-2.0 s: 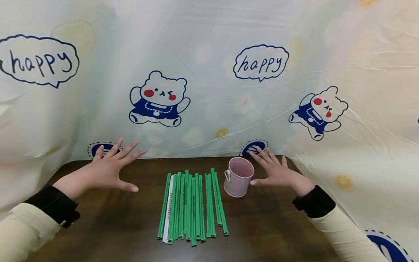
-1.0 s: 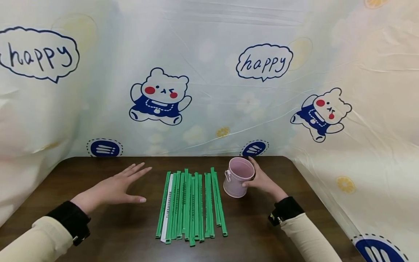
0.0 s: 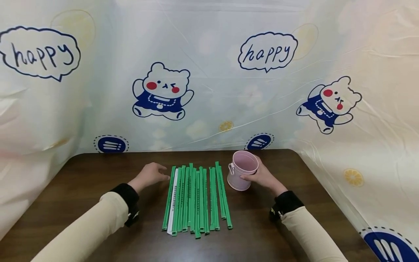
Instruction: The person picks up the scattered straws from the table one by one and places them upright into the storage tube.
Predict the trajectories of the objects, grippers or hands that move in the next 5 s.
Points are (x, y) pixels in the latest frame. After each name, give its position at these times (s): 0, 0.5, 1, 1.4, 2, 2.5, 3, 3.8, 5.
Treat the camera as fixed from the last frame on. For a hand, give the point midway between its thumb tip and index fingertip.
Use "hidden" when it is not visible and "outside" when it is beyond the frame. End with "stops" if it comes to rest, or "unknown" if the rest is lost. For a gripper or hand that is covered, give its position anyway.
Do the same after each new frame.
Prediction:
green wrapped straw: (169, 198) (169, 198) (166, 198) (165, 197) (162, 195) (166, 176) (180, 149) (226, 115) (246, 148)
left hand: (161, 175) (163, 180) (165, 180) (165, 179) (161, 175) (164, 156) (178, 126) (221, 97) (241, 136)

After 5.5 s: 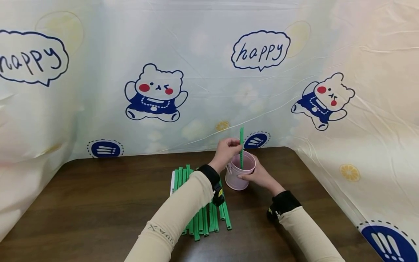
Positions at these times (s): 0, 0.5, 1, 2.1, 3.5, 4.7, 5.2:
white wrapped straw: (173, 183) (173, 183) (173, 183) (173, 183) (158, 192) (197, 122) (224, 113)
left hand: (237, 145) (231, 142) (187, 129) (164, 187) (161, 178) (193, 104) (218, 98)

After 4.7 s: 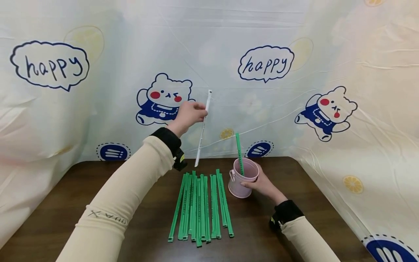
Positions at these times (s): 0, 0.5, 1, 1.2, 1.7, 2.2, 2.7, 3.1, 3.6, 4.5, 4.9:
white wrapped straw: (204, 128) (230, 120) (245, 141) (246, 151) (244, 162) (238, 159) stops
left hand: (201, 111) (224, 105) (240, 128) (242, 140) (239, 153) (232, 152) (231, 152) (222, 144) (200, 145) (175, 184) (175, 182)

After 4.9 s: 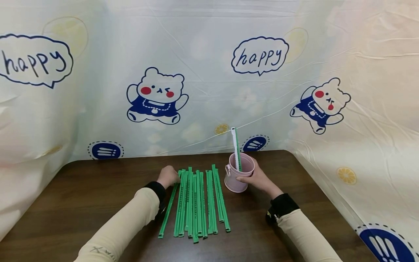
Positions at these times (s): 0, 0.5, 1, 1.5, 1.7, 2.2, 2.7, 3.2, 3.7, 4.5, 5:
green wrapped straw: (170, 205) (169, 205) (171, 192) (190, 148) (203, 133) (226, 122) (241, 141) (237, 152) (237, 154) stops
left hand: (169, 179) (171, 180) (171, 167) (191, 121) (203, 105) (222, 98) (238, 122) (231, 138) (229, 141) (223, 143) (204, 137)

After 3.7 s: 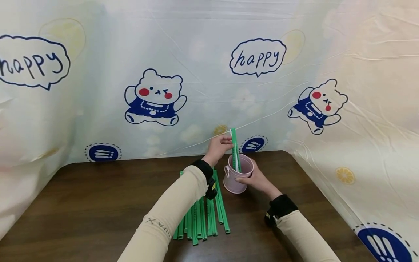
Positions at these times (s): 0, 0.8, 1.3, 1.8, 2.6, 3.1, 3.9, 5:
green wrapped straw: (175, 234) (175, 234) (175, 234) (175, 234) (174, 203) (177, 203) (180, 197) (224, 124)
left hand: (228, 142) (222, 144) (203, 139) (187, 163) (173, 179) (175, 178) (177, 171) (214, 97)

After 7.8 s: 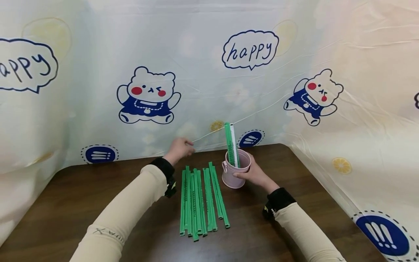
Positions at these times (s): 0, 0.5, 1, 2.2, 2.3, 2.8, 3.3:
green wrapped straw: (183, 202) (183, 202) (186, 201) (183, 188) (189, 177) (214, 127) (232, 143)
left hand: (188, 148) (179, 177) (178, 178) (178, 156) (181, 147) (206, 107) (224, 123)

